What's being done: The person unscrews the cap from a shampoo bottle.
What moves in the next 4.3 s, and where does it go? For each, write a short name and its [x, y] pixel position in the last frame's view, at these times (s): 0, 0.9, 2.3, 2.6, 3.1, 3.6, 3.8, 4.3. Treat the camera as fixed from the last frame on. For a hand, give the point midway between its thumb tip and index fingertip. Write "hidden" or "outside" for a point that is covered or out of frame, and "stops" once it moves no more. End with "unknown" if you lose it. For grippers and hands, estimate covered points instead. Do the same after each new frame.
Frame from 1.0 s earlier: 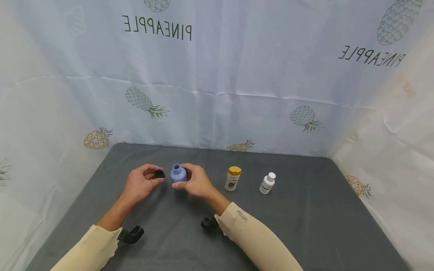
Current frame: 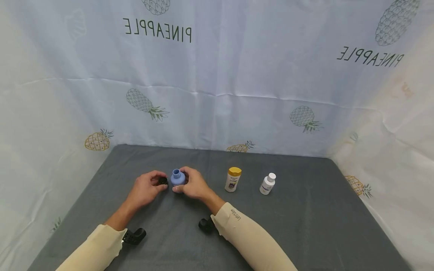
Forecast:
left hand: [164, 183] [165, 187] [172, 169] [180, 166] [203, 167] [221, 170] [224, 172] [233, 172]
right hand: [173, 182] [173, 182] [201, 175] [216, 171] [233, 170] [237, 175] [234, 178] [228, 183]

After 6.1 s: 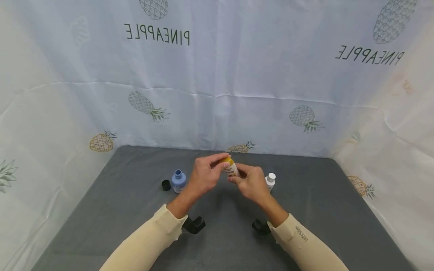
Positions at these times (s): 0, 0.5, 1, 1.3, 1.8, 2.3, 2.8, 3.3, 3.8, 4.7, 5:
left hand: [229, 160] [228, 158] [227, 155] [226, 154] [230, 160] [227, 163] [228, 163] [228, 170] [228, 168] [226, 163] [228, 163]

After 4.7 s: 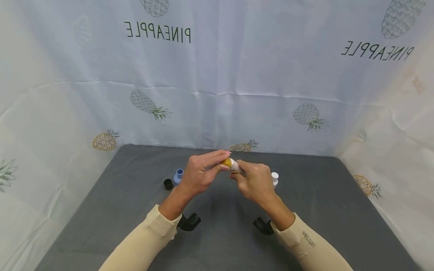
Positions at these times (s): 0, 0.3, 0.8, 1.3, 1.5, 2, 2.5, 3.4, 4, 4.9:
right hand: [231, 174] [233, 175] [234, 175] [235, 174] [235, 175] stops

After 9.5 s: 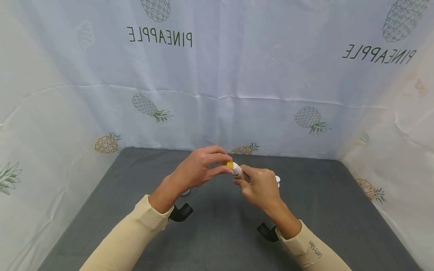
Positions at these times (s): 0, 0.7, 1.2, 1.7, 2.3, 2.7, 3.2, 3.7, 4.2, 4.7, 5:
yellow shampoo cap: [229, 165] [230, 164] [229, 166] [230, 168] [231, 167] [227, 160] [224, 159] [222, 161] [223, 167] [223, 172] [222, 176]
left hand: [230, 171] [231, 169] [233, 172] [231, 173] [230, 172] [229, 166] [228, 162] [227, 164] [226, 168] [226, 175] [225, 178]

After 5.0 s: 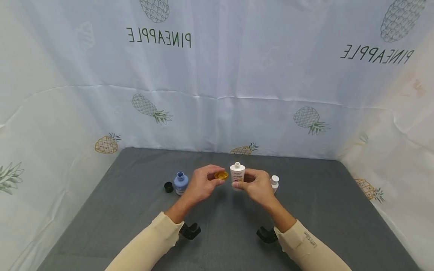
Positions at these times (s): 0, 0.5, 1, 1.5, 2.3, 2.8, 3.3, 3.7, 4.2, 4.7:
white oval shampoo bottle: [237, 175] [236, 180] [234, 184] [234, 186] stops
yellow shampoo cap: [221, 175] [220, 183] [219, 188] [218, 191] stops
left hand: [224, 178] [223, 186] [222, 191] [221, 194] [221, 191] [227, 179] [243, 174] [266, 179] [280, 185] [278, 181]
right hand: [233, 180] [232, 183] [231, 188] [230, 190] [233, 189] [244, 183] [265, 180] [278, 180] [279, 186] [272, 186]

